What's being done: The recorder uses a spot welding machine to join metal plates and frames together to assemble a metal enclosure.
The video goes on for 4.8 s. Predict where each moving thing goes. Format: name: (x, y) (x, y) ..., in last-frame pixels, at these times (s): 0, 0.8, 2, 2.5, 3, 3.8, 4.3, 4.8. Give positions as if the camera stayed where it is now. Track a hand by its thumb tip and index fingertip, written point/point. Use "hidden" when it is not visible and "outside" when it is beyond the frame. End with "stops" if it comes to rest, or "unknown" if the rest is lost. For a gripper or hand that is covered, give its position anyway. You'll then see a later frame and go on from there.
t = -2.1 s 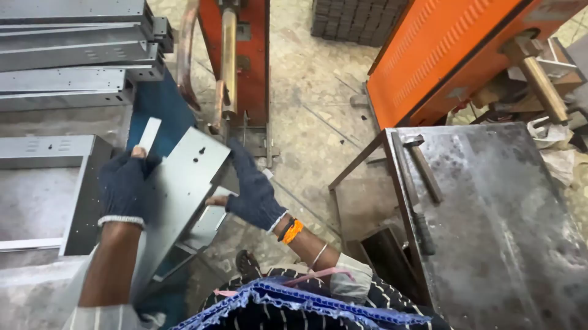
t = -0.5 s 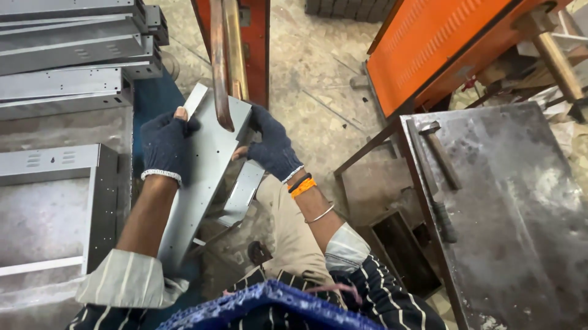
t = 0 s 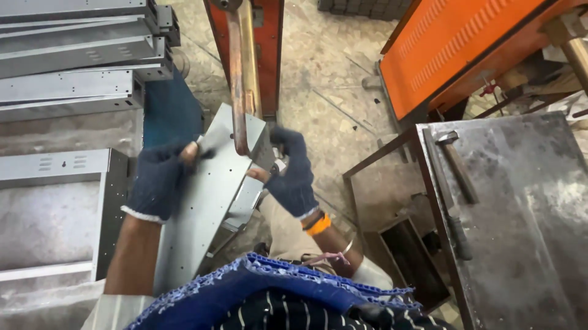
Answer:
grey sheet-metal enclosure frame: (210, 197) (211, 197) (211, 201) (205, 204) (206, 208) (215, 203) (214, 206) (213, 209)
small flat metal strip: (198, 144) (292, 140) (260, 125) (251, 149) (250, 152) (264, 135) stops
left hand: (191, 144)/(202, 152) (218, 145)/(209, 124) (217, 144)/(208, 127) (211, 142)/(203, 127) (209, 150)/(201, 133) (215, 153)/(200, 140) (215, 157)/(208, 145) (213, 156)/(205, 143)
right hand: (247, 170)/(276, 133) (302, 147)/(299, 140) (250, 169)/(252, 115) (237, 159)/(253, 118) (236, 167)/(251, 124) (258, 139)/(251, 128) (259, 140)/(253, 129) (257, 158)/(253, 128)

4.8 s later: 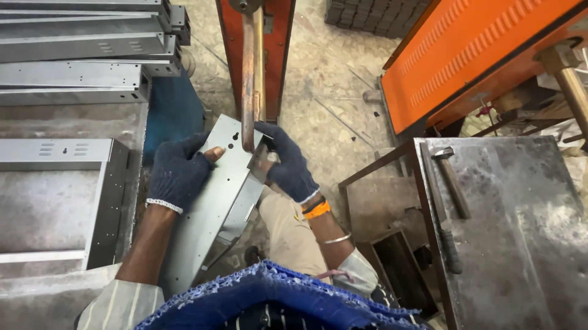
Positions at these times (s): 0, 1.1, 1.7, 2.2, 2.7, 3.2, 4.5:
grey sheet-metal enclosure frame: (214, 202) (210, 196) (212, 194) (212, 191) (211, 190) (213, 185) (197, 214)
small flat metal strip: (266, 138) (256, 155) (257, 154) (257, 154) (260, 149) (264, 141) (276, 162)
left hand: (219, 151)/(211, 138) (218, 147)/(213, 133) (219, 142)/(211, 129) (218, 142)/(213, 128) (222, 134)/(213, 123) (224, 127)/(216, 115) (207, 134)/(205, 154)
right hand: (260, 155)/(258, 127) (237, 164)/(260, 127) (239, 162)/(261, 126) (237, 161)/(260, 126) (243, 156)/(264, 120) (249, 149)/(270, 115) (276, 165)/(274, 148)

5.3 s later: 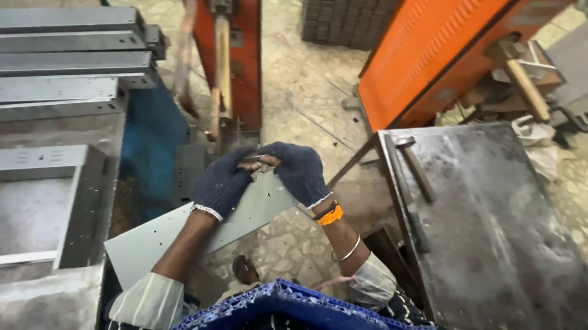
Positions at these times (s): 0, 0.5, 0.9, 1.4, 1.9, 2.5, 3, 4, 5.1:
grey sheet-metal enclosure frame: (207, 229) (285, 213) (379, 211) (532, 222) outside outside outside (553, 151) (553, 151)
grey sheet-metal enclosure frame: (41, 206) (41, 206) hidden hidden hidden hidden hidden hidden (16, 207)
small flat metal strip: (256, 159) (340, 155) (380, 115) (447, 88) (506, 97) (510, 99) (498, 112) (461, 109) (115, 156)
left hand: (257, 168)/(246, 147) (338, 166)/(327, 177) (379, 123)/(368, 124) (446, 97)/(441, 110) (504, 101)/(496, 118) (507, 104)/(497, 119) (495, 116)/(488, 131) (461, 115)/(459, 124) (110, 158)/(102, 164)
right hand: (269, 153)/(266, 147) (342, 231)/(341, 223) (382, 208)/(391, 216) (518, 161)/(537, 182) (579, 107)/outside (557, 160)/(582, 149) outside (521, 121)/(540, 107) (192, 179)/(191, 171)

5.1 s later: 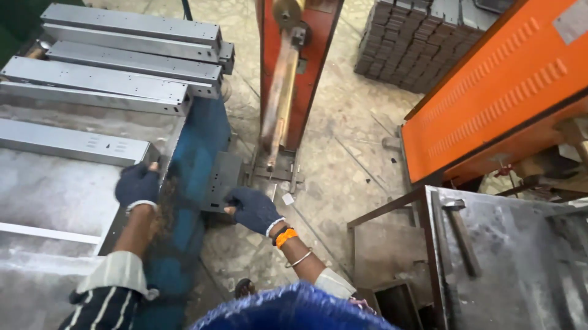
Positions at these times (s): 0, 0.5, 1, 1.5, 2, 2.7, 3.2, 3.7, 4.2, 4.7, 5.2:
grey sheet-metal enclosure frame: (64, 188) (74, 180) (154, 204) (255, 231) (374, 243) (380, 261) (327, 239) (299, 236) (305, 223) (310, 221) (317, 224)
small flat metal strip: (162, 163) (223, 178) (279, 191) (381, 221) (362, 220) (368, 275) (322, 232) (289, 236) (261, 161) (275, 177) (283, 178)
left hand: (157, 165)/(148, 168) (152, 191)/(146, 193) (270, 206)/(266, 206) (385, 236)/(372, 230) (370, 228)/(368, 235) (377, 290)/(370, 290) (330, 245)/(331, 249) (293, 246)/(292, 251) (256, 171)/(268, 158) (275, 162)/(282, 150) (286, 163)/(286, 149)
right hand: (227, 211)/(228, 201) (217, 200)/(228, 167) (283, 199)/(282, 197) (361, 215)/(357, 217) (381, 219)/(367, 205) (353, 229)/(340, 220) (310, 202)/(325, 167) (286, 222)/(315, 167) (290, 223)/(323, 174) (291, 223)/(322, 172) (299, 226)/(328, 172)

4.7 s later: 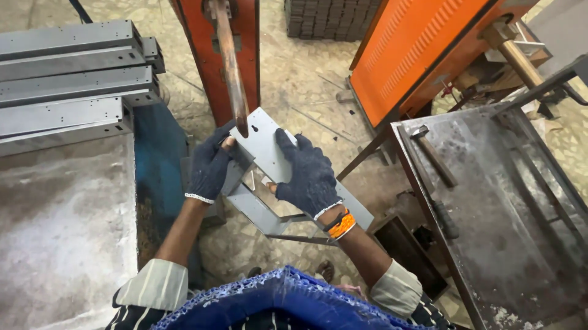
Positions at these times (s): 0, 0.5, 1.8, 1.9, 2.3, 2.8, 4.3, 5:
grey sheet-metal enclosure frame: (287, 182) (295, 183) (301, 181) (301, 180) (302, 182) (304, 187) stops

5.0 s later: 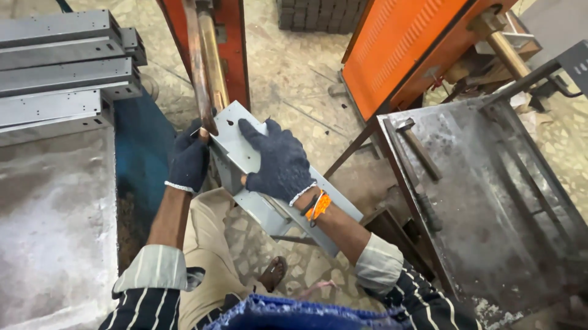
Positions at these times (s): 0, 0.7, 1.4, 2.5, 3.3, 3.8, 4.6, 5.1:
grey sheet-metal enclosure frame: (274, 182) (278, 182) (279, 179) (276, 184) (277, 179) (274, 168) (275, 166) (292, 152)
left hand: (207, 129)/(215, 119) (211, 130)/(220, 117) (211, 130)/(220, 120) (240, 145)/(210, 129) (238, 148)/(209, 131) (235, 134)/(202, 120) (240, 143)/(199, 122) (254, 157)/(215, 133)
right hand: (246, 181)/(242, 120) (248, 183)/(244, 123) (249, 185)/(243, 125) (247, 185)/(242, 128) (246, 185)/(242, 127) (244, 170)/(234, 114) (242, 170)/(232, 115) (266, 172)/(245, 122)

